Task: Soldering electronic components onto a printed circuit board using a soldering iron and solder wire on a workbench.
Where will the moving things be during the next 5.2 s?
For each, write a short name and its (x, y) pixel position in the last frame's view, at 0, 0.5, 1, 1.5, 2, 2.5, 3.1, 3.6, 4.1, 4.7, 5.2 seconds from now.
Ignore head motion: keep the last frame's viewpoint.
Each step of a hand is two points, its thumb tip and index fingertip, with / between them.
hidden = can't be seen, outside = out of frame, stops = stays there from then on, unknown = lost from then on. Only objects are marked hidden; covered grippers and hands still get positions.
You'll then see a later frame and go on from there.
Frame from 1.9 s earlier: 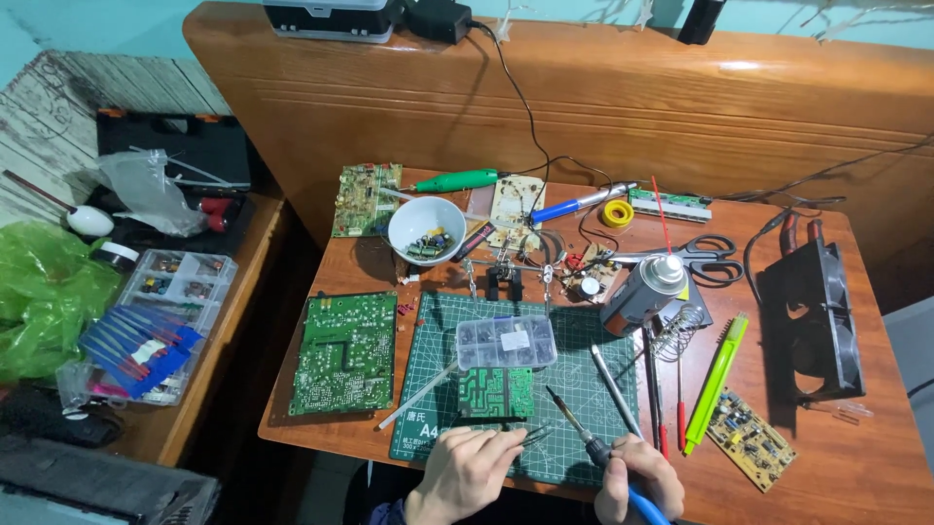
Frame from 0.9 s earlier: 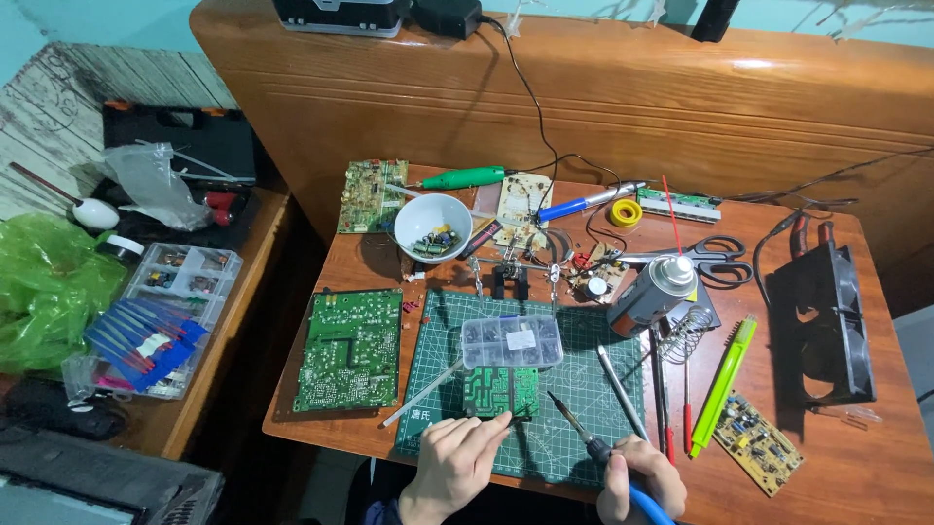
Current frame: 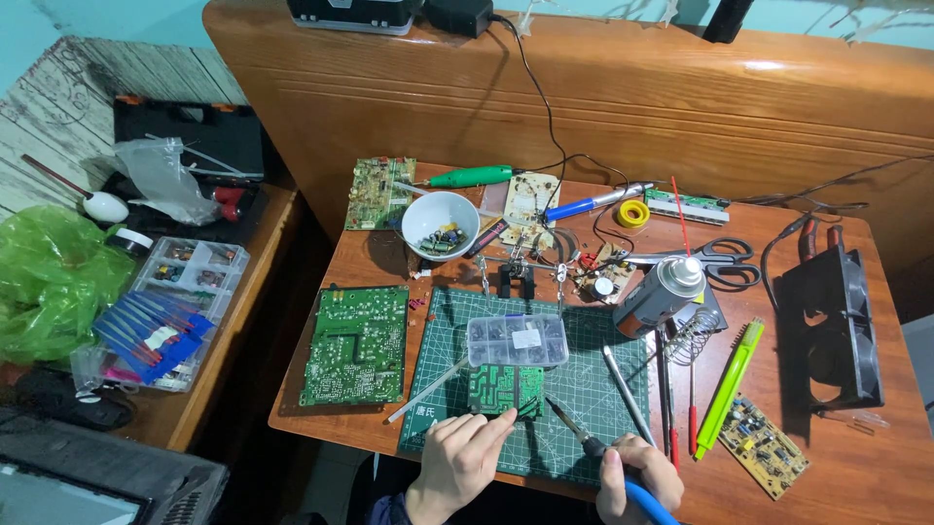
left hand: (510, 427)/(514, 410) (504, 424)/(504, 406) (530, 420)/(499, 405) (525, 419)/(495, 409) stops
right hand: (611, 447)/(607, 466) (609, 445)/(606, 466) (607, 445)/(607, 466) (605, 445)/(605, 466) (605, 445)/(604, 466) (603, 446)/(604, 467) (606, 444)/(606, 467) (601, 445)/(601, 466) (598, 448)/(597, 469) (598, 452)/(597, 474) (593, 454)/(590, 471)

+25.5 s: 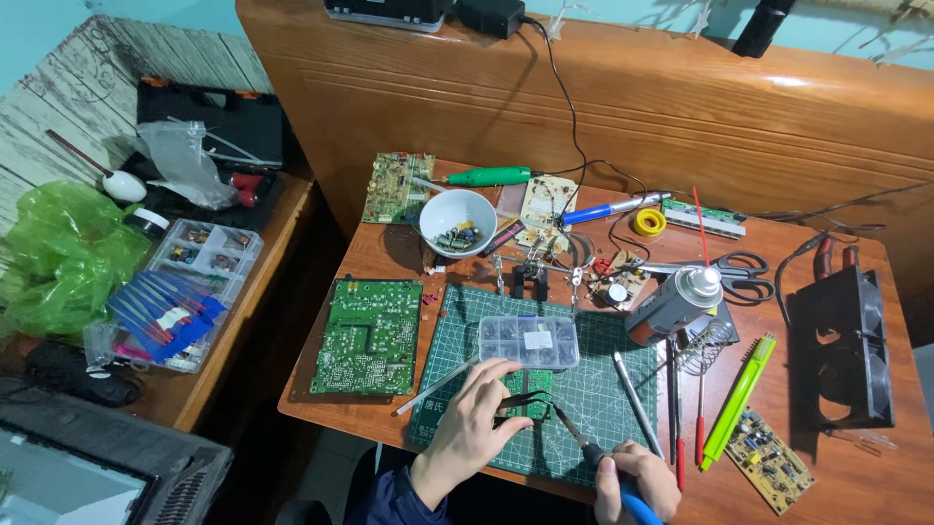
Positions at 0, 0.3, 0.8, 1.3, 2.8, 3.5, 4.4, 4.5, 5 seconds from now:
blue-handled soldering iron: (595, 455) (599, 456) (599, 456) (599, 456) (600, 459) (604, 460) (619, 464) stops
black curved tweezers: (520, 400) (520, 399) (520, 399) (519, 399) (521, 400) (523, 399) (546, 355) (544, 362) (525, 384)
left hand: (529, 422)/(504, 407) (528, 421)/(504, 406) (529, 421)/(505, 407) (528, 421)/(504, 407) (530, 421)/(505, 406) (537, 420)/(511, 400) (552, 423)/(520, 363) (552, 427)/(520, 365) (556, 424)/(511, 390)
right hand: (609, 453)/(604, 469) (612, 454)/(609, 471) (612, 455)/(609, 472) (613, 453)/(609, 472) (614, 457)/(611, 476) (620, 458)/(615, 473) (638, 465)/(636, 477) (639, 463)/(636, 473) (650, 466)/(643, 476)

